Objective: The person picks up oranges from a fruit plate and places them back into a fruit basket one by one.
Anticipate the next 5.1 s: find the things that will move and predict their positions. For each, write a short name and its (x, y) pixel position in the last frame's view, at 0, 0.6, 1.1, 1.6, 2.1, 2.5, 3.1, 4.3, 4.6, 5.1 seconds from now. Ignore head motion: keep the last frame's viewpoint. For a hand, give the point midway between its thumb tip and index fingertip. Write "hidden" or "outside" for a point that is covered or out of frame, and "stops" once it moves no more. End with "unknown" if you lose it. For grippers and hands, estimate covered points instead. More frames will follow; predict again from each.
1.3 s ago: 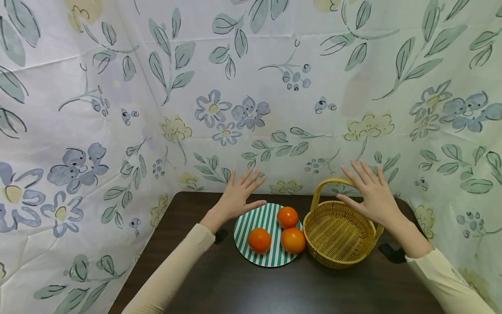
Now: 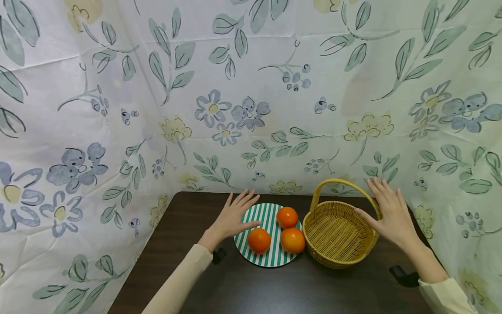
orange: (260, 241) (260, 241) (260, 241) (260, 241) (260, 241) (260, 241) (260, 241) (266, 240) (268, 234) (273, 230)

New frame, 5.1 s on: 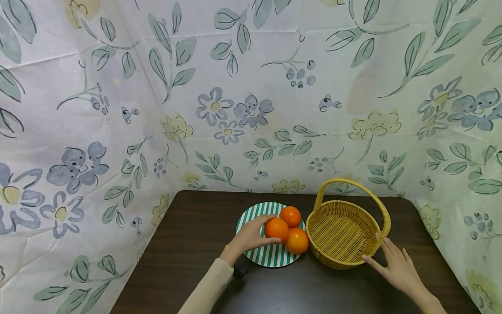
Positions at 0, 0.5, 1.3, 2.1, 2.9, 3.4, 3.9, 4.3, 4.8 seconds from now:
orange: (276, 230) (282, 227) (293, 223) (302, 222) (309, 219) (316, 217) (321, 217) (324, 217) (330, 222)
left hand: (278, 229) (283, 225) (295, 221) (304, 219) (312, 217) (319, 215) (324, 214) (328, 214) (334, 219)

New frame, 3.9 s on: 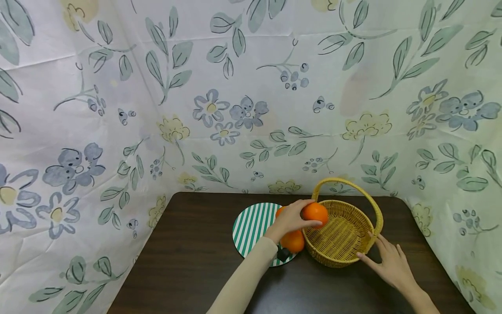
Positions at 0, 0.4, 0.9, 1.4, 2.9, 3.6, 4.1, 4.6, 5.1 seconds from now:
orange: (316, 215) (319, 215) (325, 221) (326, 223) (324, 227) stops
left hand: (319, 212) (323, 212) (329, 218) (331, 222) (328, 222) (324, 219) (321, 219) (321, 220) (317, 223)

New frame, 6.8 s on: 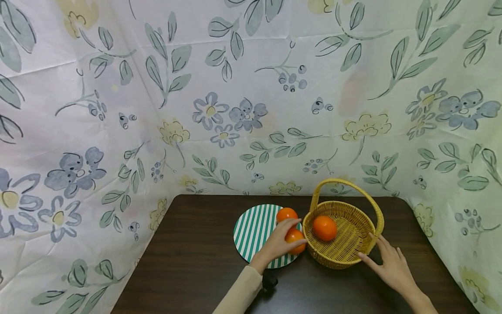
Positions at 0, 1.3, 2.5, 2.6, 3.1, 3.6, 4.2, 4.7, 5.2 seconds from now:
large orange: (294, 242) (293, 242) (292, 240) (291, 239) (294, 233) (301, 232) (308, 234) (314, 234) (319, 235)
left hand: (304, 231) (297, 241) (295, 239) (294, 238) (297, 233) (304, 232) (311, 233) (317, 233) (323, 234)

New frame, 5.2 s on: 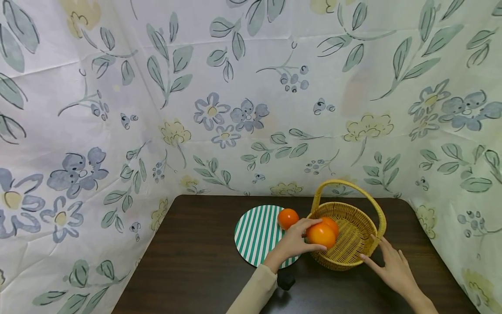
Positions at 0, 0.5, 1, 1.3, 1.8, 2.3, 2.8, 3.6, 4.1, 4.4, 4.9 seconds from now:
orange: (327, 229) (327, 229) (327, 229) (327, 229) (327, 229) (327, 229) (330, 224) (332, 222) (335, 218) stops
large orange: (321, 236) (324, 238) (328, 240) (332, 240) (335, 242) (338, 243) (339, 243) (342, 244) stops
left hand: (325, 236) (328, 236) (333, 238) (336, 239) (340, 240) (344, 241) (345, 241) (349, 243) stops

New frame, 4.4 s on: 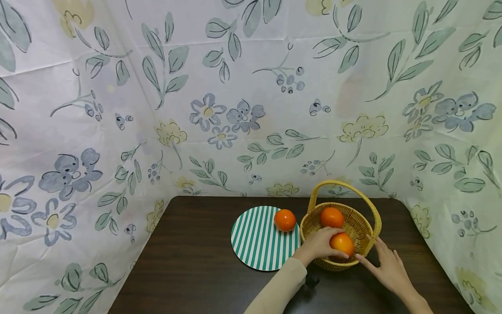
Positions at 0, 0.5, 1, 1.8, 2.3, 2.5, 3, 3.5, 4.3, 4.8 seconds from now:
left hand: (348, 245) (348, 244) (347, 242) (339, 239) (330, 236) (328, 235) (320, 231) (315, 228) (300, 223) (293, 222)

